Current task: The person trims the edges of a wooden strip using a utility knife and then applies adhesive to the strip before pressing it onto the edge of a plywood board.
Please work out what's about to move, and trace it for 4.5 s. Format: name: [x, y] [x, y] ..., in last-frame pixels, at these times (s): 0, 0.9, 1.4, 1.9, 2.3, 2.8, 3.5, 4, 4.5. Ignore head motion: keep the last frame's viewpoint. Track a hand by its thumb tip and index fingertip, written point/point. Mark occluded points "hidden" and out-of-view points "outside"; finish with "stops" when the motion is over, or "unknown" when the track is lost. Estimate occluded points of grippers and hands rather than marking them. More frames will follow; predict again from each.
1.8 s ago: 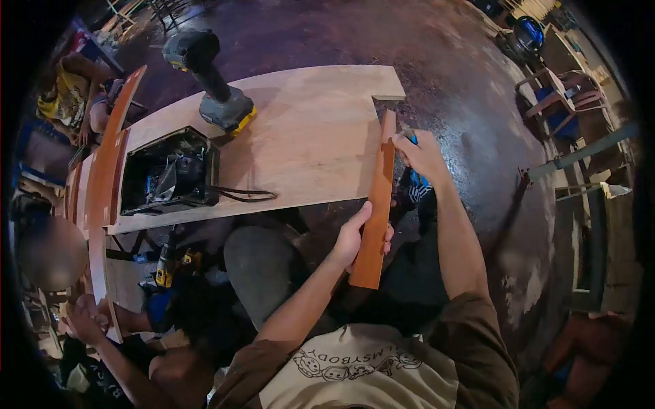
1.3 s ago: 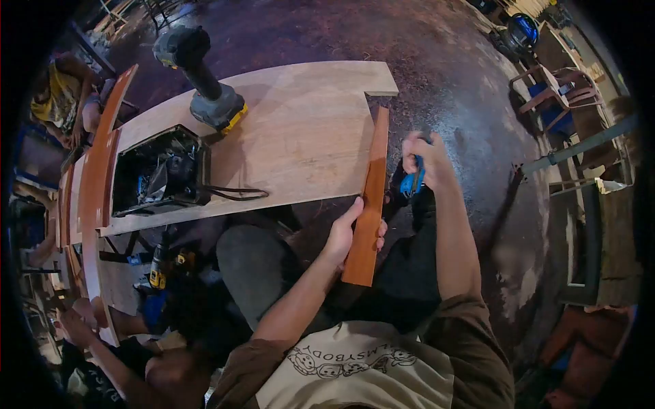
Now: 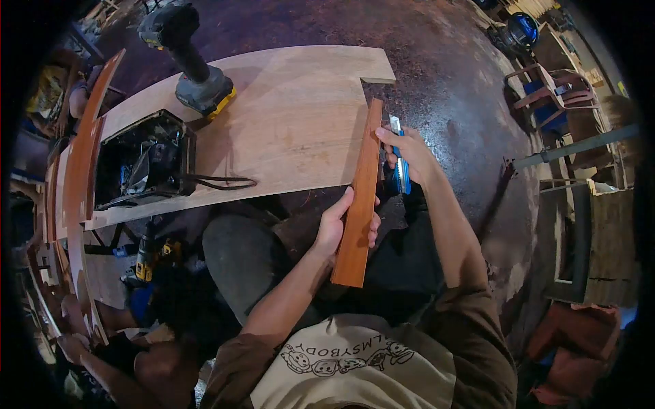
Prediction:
blue utility knife: [401, 158] [402, 144] [404, 139] [403, 140] [420, 150] [425, 160] [399, 144] [398, 141] [397, 138]
right hand: [377, 128]/[384, 134] [379, 118]/[385, 119] [377, 118]/[383, 118] [382, 114]/[383, 120] [399, 131]/[400, 134] [412, 132]/[408, 135] [396, 140]/[398, 135] [394, 139]/[397, 133] [394, 137]/[395, 130]

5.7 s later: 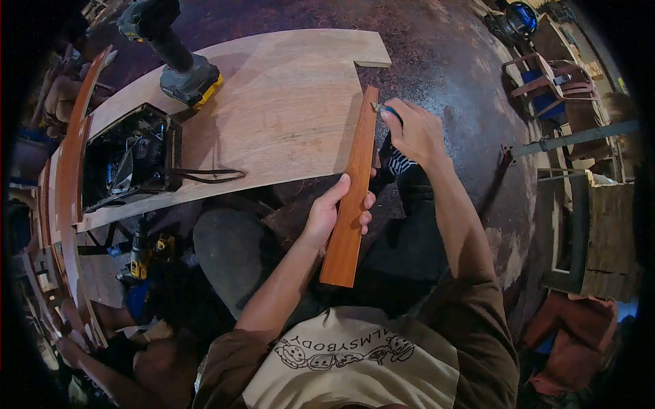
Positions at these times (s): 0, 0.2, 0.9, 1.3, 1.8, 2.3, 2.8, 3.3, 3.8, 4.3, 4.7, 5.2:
reddish-brown wooden strip: [357, 182] [357, 182] [357, 183] [356, 182] [356, 181] [357, 181] [349, 186] [352, 187] [353, 187] [351, 186] [350, 186] [370, 188]
blue utility knife: [391, 111] [391, 108] [391, 101] [391, 99] [390, 97] [406, 90] [420, 86] [403, 103] [399, 111] [402, 116] [402, 115] [417, 120]
right hand: [387, 111]/[392, 106] [386, 108]/[391, 103] [388, 101]/[389, 94] stops

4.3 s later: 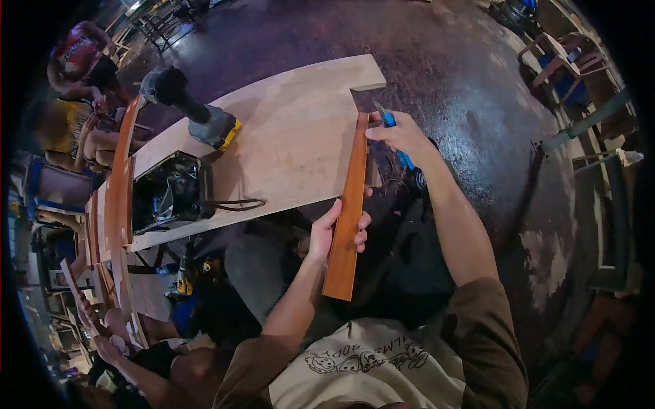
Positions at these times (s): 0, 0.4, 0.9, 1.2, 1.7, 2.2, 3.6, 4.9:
reddish-brown wooden strip: [352, 204] [351, 204] [367, 204] [378, 209] [380, 209] [373, 217] [368, 225] [362, 219]
blue utility knife: [394, 132] [393, 131] [404, 134] [408, 145] [410, 142] [401, 151] [397, 164] [401, 155]
left hand: [337, 195]/[367, 191] [337, 194]/[368, 191] [351, 207]/[375, 205] [377, 227]/[378, 220] [368, 217]/[381, 214] [364, 211]/[376, 208] [356, 204]/[371, 208] [352, 204]/[365, 205]
right hand: [369, 130]/[370, 122] [369, 130]/[371, 121] [385, 117]/[379, 111] [396, 125]/[382, 113] [403, 117]/[387, 113] [387, 139]/[377, 132] [377, 162]/[366, 141] [377, 154]/[376, 148]

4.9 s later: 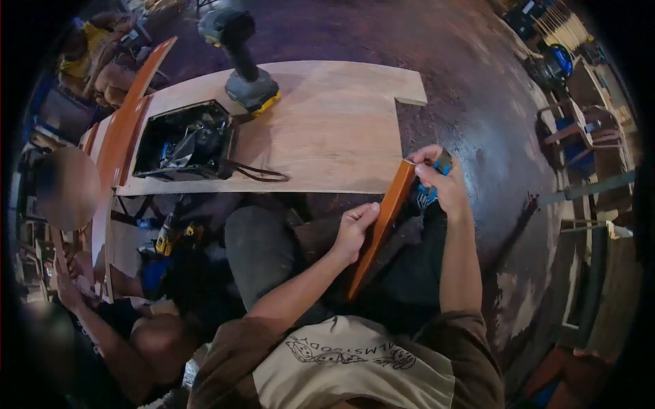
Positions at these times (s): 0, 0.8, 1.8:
reddish-brown wooden strip: [385, 220] [382, 215] [387, 257]
blue utility knife: [438, 172] [451, 181] [429, 189]
left hand: [376, 204]/[386, 208] [373, 202]/[384, 207] [388, 227]/[402, 221]
right hand: [418, 165]/[417, 159] [435, 166]/[435, 161] [412, 183]/[403, 162]

